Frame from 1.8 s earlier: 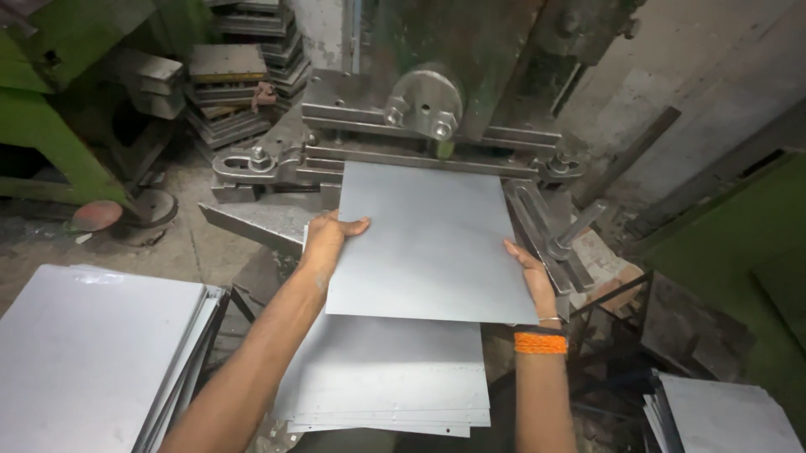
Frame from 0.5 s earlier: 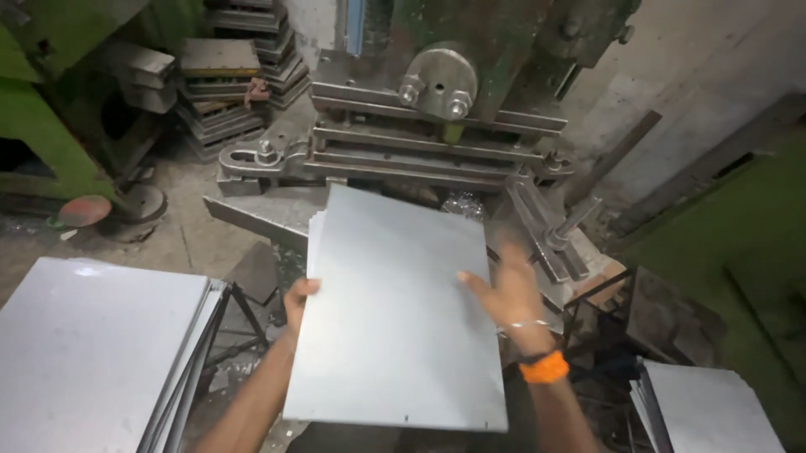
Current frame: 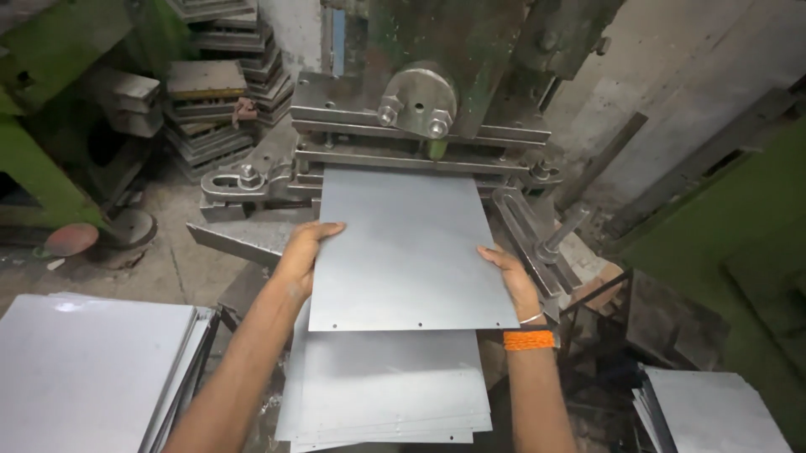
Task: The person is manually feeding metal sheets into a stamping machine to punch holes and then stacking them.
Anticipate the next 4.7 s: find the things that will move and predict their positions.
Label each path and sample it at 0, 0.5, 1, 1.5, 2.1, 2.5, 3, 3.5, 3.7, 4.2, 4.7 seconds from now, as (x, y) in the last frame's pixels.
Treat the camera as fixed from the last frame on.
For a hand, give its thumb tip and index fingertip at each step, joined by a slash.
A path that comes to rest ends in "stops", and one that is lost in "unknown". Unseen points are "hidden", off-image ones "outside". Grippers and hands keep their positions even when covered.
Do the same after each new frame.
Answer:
grey metal sheet: (407, 245) (412, 242) (415, 240) (414, 240) (389, 316) stops
grey metal sheet: (73, 384) (73, 384) (73, 384) (73, 384) (73, 384) (73, 384) (73, 384) (56, 406) (59, 404) (61, 402) (77, 405)
left hand: (338, 227)/(340, 222) (348, 223)/(346, 221) (348, 220)/(346, 214) (349, 220)/(344, 208) (277, 273)/(243, 255) (122, 302)/(76, 277) (181, 323)/(165, 299) (194, 301)/(188, 301) (192, 299)/(186, 301) (144, 308)/(132, 288) (112, 350)/(99, 340)
right hand: (483, 252)/(479, 242) (491, 253)/(484, 242) (491, 247)/(485, 240) (478, 248)/(486, 234) (331, 318)/(346, 282) (192, 398)/(206, 370) (190, 413)/(189, 371) (185, 409)/(164, 363) (184, 410)/(166, 363) (208, 404)/(223, 357) (127, 395)/(155, 351)

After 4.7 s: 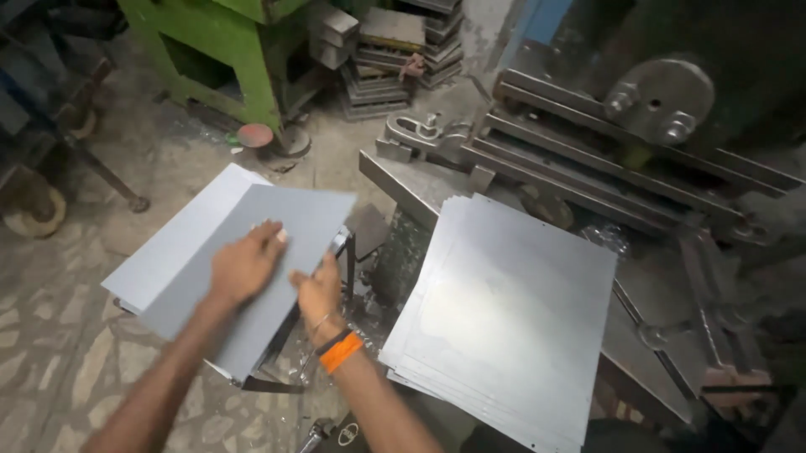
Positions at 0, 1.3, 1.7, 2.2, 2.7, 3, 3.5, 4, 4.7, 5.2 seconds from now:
grey metal sheet: (249, 271) (573, 244) (575, 248) (572, 252) (566, 257) (562, 259) (492, 334) (490, 354) (552, 260) (559, 247)
left hand: (285, 239)/(276, 227) (523, 219)/(513, 195) (529, 225)/(522, 200) (528, 227)/(520, 201) (527, 230)/(517, 203) (519, 222)/(512, 208) (421, 281)/(441, 260) (406, 329)/(433, 314) (511, 232)/(501, 215) (529, 218)/(513, 201)
right hand: (291, 279)/(316, 254) (663, 277)/(667, 262) (665, 295)/(663, 281) (652, 304)/(658, 281) (652, 302)/(655, 280) (670, 293)/(661, 286) (552, 291)/(556, 247) (568, 332)/(618, 285) (650, 307)/(658, 289) (638, 305)/(650, 281)

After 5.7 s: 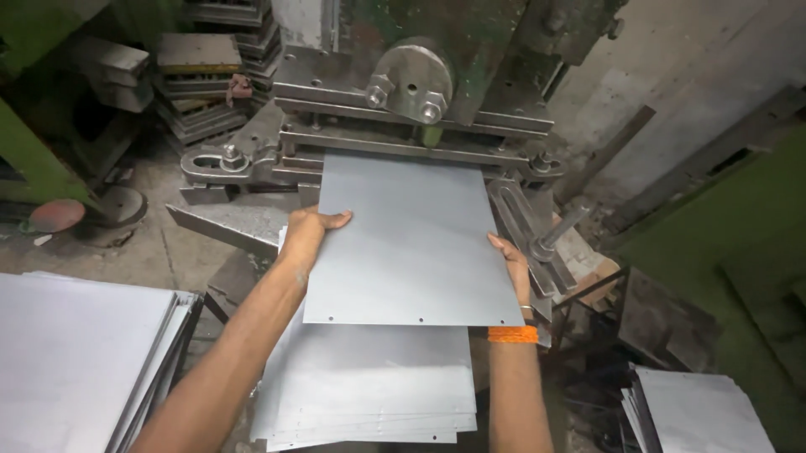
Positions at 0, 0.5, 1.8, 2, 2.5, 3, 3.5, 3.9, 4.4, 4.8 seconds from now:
grey metal sheet: (408, 234) (410, 241) (393, 299) stops
grey metal sheet: (63, 365) (63, 365) (63, 365) (63, 365) (63, 365) (63, 365) (52, 388) (43, 393) (41, 399) (84, 388)
left hand: (350, 226)/(341, 212) (352, 225)/(342, 210) (78, 266)/outside (51, 342)/outside (102, 343)/(59, 333) (8, 280)/outside (15, 264)/outside outside (20, 349)/outside (37, 338)/(29, 349)
right hand: (486, 262)/(487, 237) (491, 254)/(490, 235) (181, 360)/(201, 320) (164, 375)/(190, 343) (137, 428)/(141, 379) (98, 422)/(102, 371) (50, 393)/(84, 336) (31, 391)/(70, 332) (132, 393)/(186, 349) (113, 357)/(129, 328)

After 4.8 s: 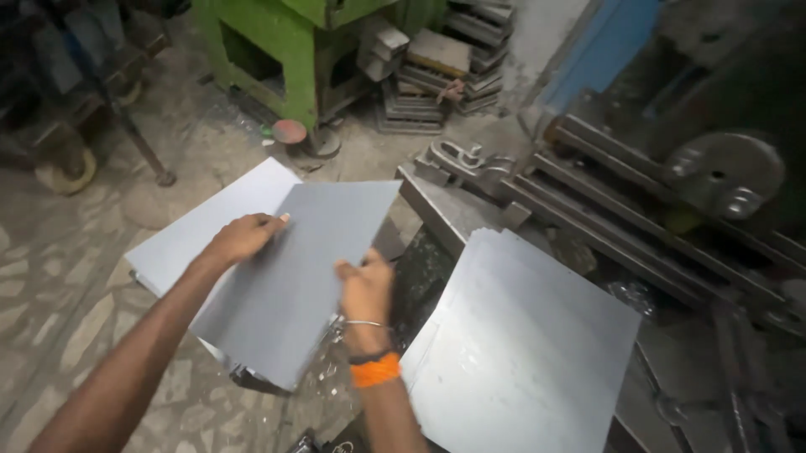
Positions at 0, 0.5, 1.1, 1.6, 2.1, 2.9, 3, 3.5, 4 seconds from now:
grey metal sheet: (300, 274) (564, 341) (599, 302) (607, 311) (600, 312) (517, 417) (517, 400) (589, 318) (600, 310)
left hand: (285, 220)/(270, 222) (505, 302)/(509, 271) (567, 268)/(560, 242) (576, 278)/(568, 251) (574, 274)/(562, 248) (456, 311)/(471, 309) (458, 323)/(460, 317) (525, 287)/(516, 276) (569, 280)/(558, 261)
right hand: (340, 267)/(354, 250) (663, 393)/(668, 367) (696, 352)/(691, 342) (693, 378)/(696, 355) (698, 365)/(694, 349) (569, 366)/(574, 290) (555, 365)/(592, 294) (697, 400)/(695, 377) (690, 397)/(685, 372)

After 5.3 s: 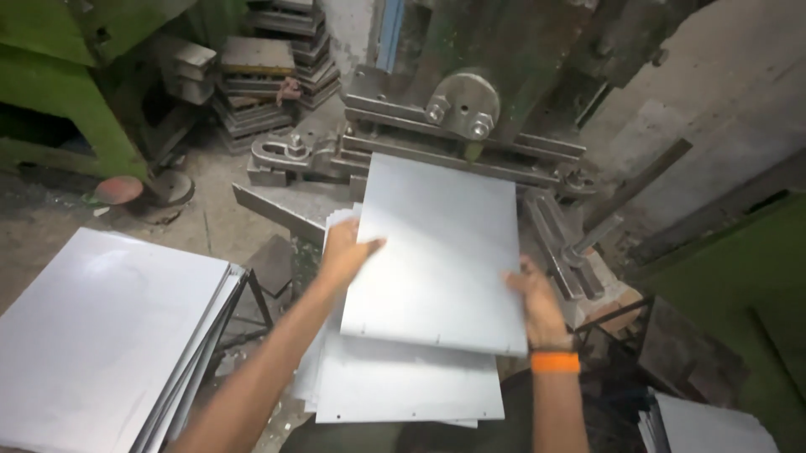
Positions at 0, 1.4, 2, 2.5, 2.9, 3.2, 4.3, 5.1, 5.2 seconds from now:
grey metal sheet: (440, 252) (411, 309) stops
grey metal sheet: (101, 337) (105, 354) (118, 350) (123, 351) (127, 353) (153, 355) (448, 240) (460, 239) (458, 240)
left hand: (380, 243)/(366, 223) (256, 304)/(244, 275) (266, 284)/(260, 282) (263, 283)/(261, 283) (276, 285)/(276, 266) (198, 281)/(178, 256) (387, 225)/(380, 215) (401, 227)/(392, 210) (401, 227)/(392, 210)
right hand: (500, 270)/(512, 254) (214, 376)/(217, 365) (219, 372)/(221, 364) (218, 373)/(220, 363) (218, 373)/(230, 362) (208, 379)/(234, 361) (522, 250)/(520, 245) (521, 267)/(518, 248) (515, 274)/(514, 249)

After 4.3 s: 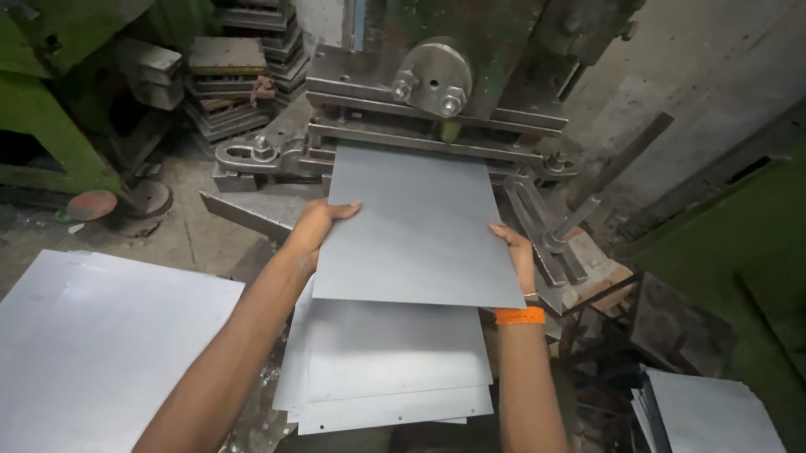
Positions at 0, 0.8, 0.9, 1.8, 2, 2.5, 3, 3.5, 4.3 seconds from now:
grey metal sheet: (414, 221) (424, 221) (424, 223) (418, 230) (409, 233) (413, 323) (415, 228) (426, 228) (428, 231)
left hand: (356, 213)/(350, 203) (369, 213)/(361, 197) (368, 212)/(360, 197) (360, 210)/(355, 199) (325, 215)/(345, 211) (335, 312)/(346, 285) (355, 218)/(349, 199) (372, 210)/(361, 197) (371, 206)/(357, 192)
right hand: (497, 228)/(495, 223) (497, 245)/(494, 225) (492, 252)/(490, 228) (493, 232)/(490, 228) (480, 234)/(488, 226) (379, 262)/(377, 201) (496, 239)/(500, 222) (508, 263)/(504, 238) (508, 254)/(507, 234)

